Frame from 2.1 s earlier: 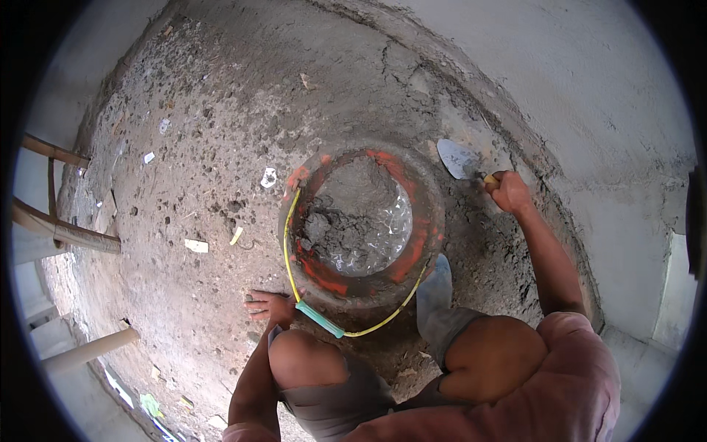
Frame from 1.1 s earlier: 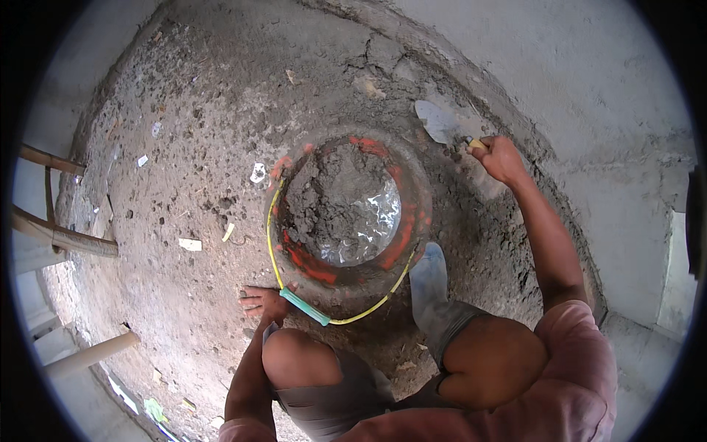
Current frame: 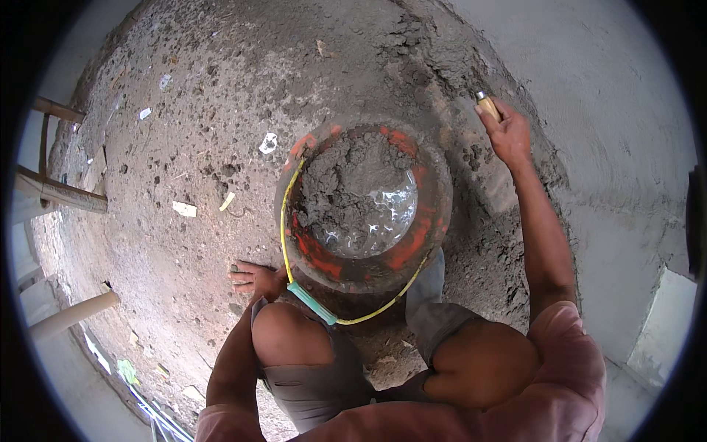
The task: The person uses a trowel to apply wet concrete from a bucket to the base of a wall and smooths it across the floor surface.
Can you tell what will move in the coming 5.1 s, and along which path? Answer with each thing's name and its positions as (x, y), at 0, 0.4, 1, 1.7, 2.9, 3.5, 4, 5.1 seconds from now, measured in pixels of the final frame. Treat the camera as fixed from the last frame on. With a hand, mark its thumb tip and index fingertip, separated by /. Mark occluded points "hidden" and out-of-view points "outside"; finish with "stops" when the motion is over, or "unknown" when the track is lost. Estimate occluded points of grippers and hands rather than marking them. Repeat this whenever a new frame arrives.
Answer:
metal trowel with wooden handle: (468, 86) (438, 141) (402, 166) (371, 218) (385, 167) (383, 226) (390, 223) (382, 175)
right hand: (478, 112)/(486, 105) (501, 177)/(504, 157) (460, 192)/(459, 179) (414, 225)/(414, 207) (437, 185)/(438, 175) (415, 234)/(422, 226) (437, 227)/(440, 218) (429, 200)/(441, 182)

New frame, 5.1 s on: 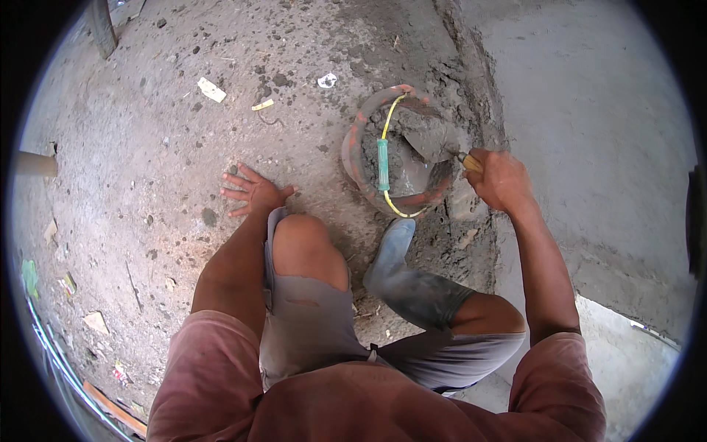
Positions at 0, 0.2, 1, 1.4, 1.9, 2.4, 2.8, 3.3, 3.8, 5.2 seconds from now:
metal trowel with wooden handle: (439, 144) (398, 183) (422, 163) (443, 161) (360, 3) (280, 12) (487, 130) (372, 83) (370, 125) (369, 190)
orange concrete bucket with yellow handle: (398, 149) (398, 149) (398, 149) (392, 160) (310, 156) (188, 85) (199, 92) stops
left hand: (295, 187)/(236, 166) (298, 189)/(239, 167) (300, 186)/(241, 164) (298, 187)/(240, 165) (299, 187)/(240, 167) (302, 185)/(243, 162) (290, 190)/(231, 167) (280, 192)/(220, 173) (286, 200)/(247, 193) unknown
right hand: (465, 169)/(472, 164) (419, 192)/(418, 186) (442, 183)/(444, 172) (431, 205)/(426, 188) (372, 50)/(366, 44) (260, 52)/(269, 54) (479, 148)/(479, 150) (383, 118)/(388, 104) (393, 160)/(391, 149) (380, 228)/(383, 214)

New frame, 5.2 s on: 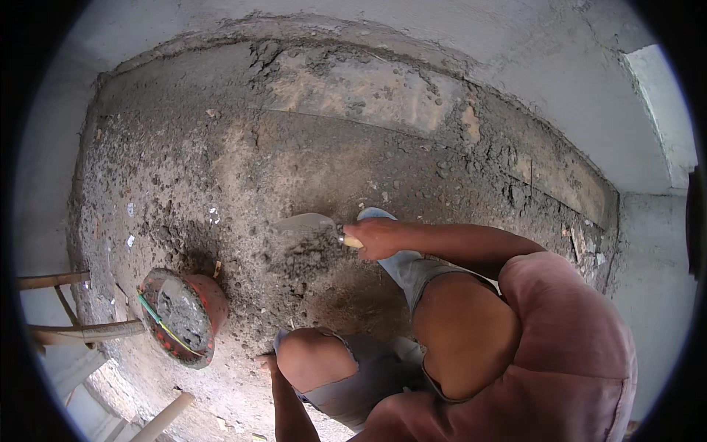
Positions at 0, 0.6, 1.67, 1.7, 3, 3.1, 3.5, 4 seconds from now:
metal trowel with wooden handle: (320, 230) (511, 177) (478, 218) (482, 219) (546, 266) (546, 257) (490, 222) (563, 195)
right hand: (363, 242)/(356, 226) (487, 166)/(484, 167) (479, 234)/(474, 238) (480, 235)/(475, 239) (542, 280)/(538, 285) (543, 277)/(540, 280) (498, 235)/(498, 235) (566, 198)/(559, 201)

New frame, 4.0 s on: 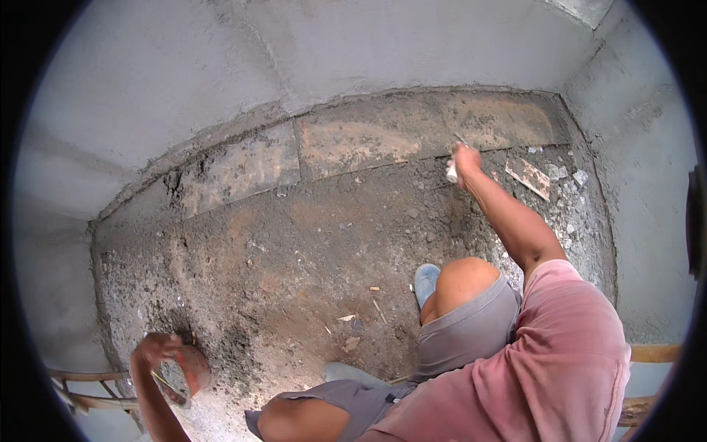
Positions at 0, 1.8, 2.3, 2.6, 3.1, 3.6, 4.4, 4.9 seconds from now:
metal trowel with wooden handle: (456, 146) (546, 147) (558, 129) (558, 131) (462, 135) (162, 282) (430, 170) (506, 151)
right hand: (461, 147)/(458, 154) (553, 158)/(557, 163) (564, 132)/(566, 134) (555, 140)/(560, 144) (483, 158)/(486, 143) (177, 269)/(169, 262) (456, 178)/(457, 173) (513, 171)/(518, 173)

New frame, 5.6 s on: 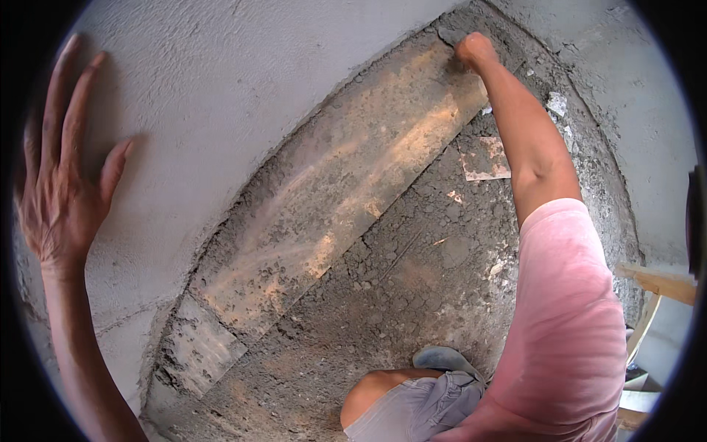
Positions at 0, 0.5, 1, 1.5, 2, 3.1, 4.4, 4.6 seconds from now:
metal trowel with wooden handle: (452, 40) (463, 35) (476, 38) (494, 85) (517, 66) (270, 378) outside outside
left hand: (115, 137)/(99, 64) (121, 143)/(92, 58) (123, 147)/(89, 61) (120, 153)/(81, 76) (121, 145)/(85, 66) outside outside outside
right hand: (465, 48)/(469, 50) (469, 40)/(469, 47) (483, 43)/(478, 48) (513, 104)/(517, 103) (515, 75)/(525, 76) (313, 374)/(289, 365) outside outside

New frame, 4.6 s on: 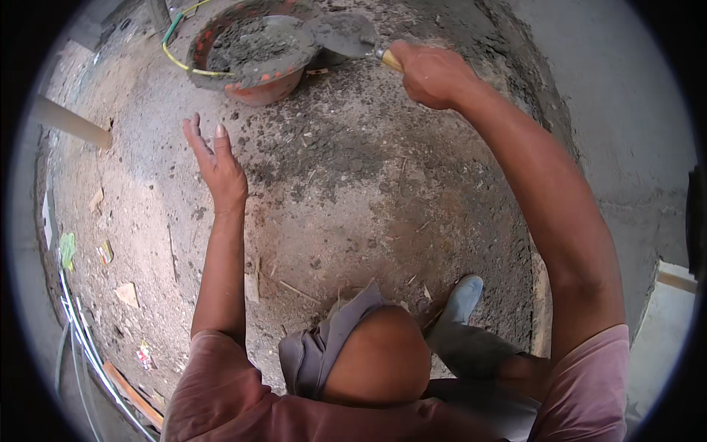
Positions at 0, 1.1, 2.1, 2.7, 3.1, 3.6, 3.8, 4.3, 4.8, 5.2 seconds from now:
metal trowel with wooden handle: (353, 40) (577, 81) (552, 108) (537, 31) (499, 35) (462, 42) (485, 37) outside (408, 37) (399, 53)
orange concrete bucket with yellow handle: (255, 50) (255, 50) (265, 40) outside outside (311, 4) outside outside stops
right hand: (409, 72)/(414, 60) (576, 111)/(565, 106) (562, 132)/(560, 138) (559, 35)/(558, 51) outside (480, 56)/(486, 64) (492, 55)/(499, 57) (439, 1)/(437, 4) (423, 50)/(419, 49) (428, 66)/(429, 73)

